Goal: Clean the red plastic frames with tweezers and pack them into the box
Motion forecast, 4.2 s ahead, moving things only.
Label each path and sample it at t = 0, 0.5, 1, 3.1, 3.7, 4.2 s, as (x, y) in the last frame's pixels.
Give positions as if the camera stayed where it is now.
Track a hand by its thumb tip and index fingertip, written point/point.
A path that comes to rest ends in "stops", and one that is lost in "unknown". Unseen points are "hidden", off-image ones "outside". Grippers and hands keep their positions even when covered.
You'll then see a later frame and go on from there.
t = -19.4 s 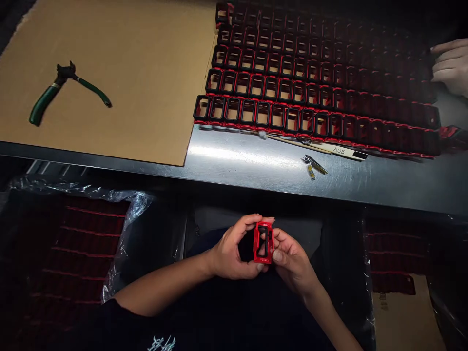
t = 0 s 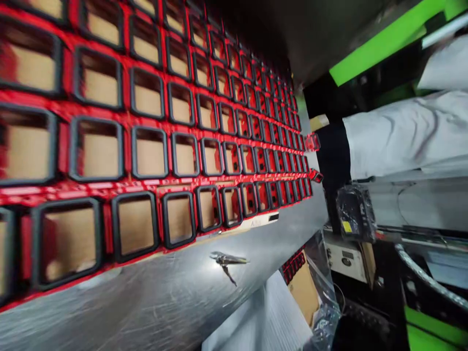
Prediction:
white foam sheet: hidden (257, 346) outside outside outside outside
brown cardboard sheet: hidden hidden (173, 315) outside outside outside

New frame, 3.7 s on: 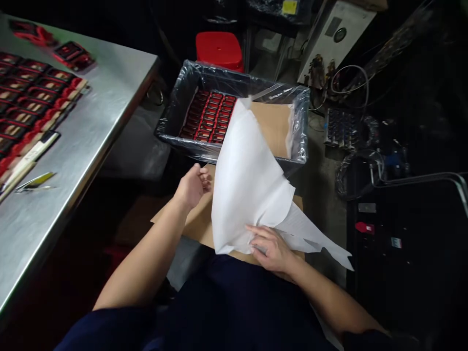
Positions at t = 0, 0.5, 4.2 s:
white foam sheet: (252, 187) (240, 191) (250, 205)
brown cardboard sheet: (219, 219) (229, 229) (235, 209)
left hand: (203, 162)/(211, 171) (196, 188)/(196, 192) (232, 210)/(233, 193)
right hand: (254, 247)/(251, 250) (261, 234)/(255, 233) (246, 233)/(246, 217)

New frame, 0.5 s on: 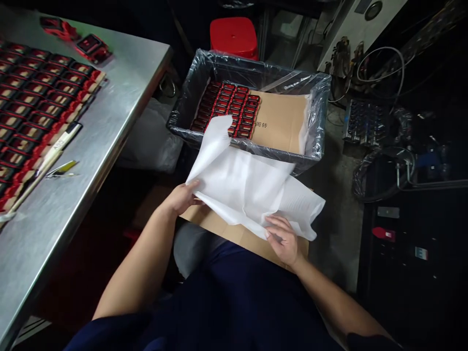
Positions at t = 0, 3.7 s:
white foam sheet: (249, 187) (258, 201)
brown cardboard sheet: (235, 224) (242, 205)
left hand: (205, 182)/(205, 185) (239, 205)/(241, 188)
right hand: (267, 232)/(261, 231) (252, 230)/(253, 213)

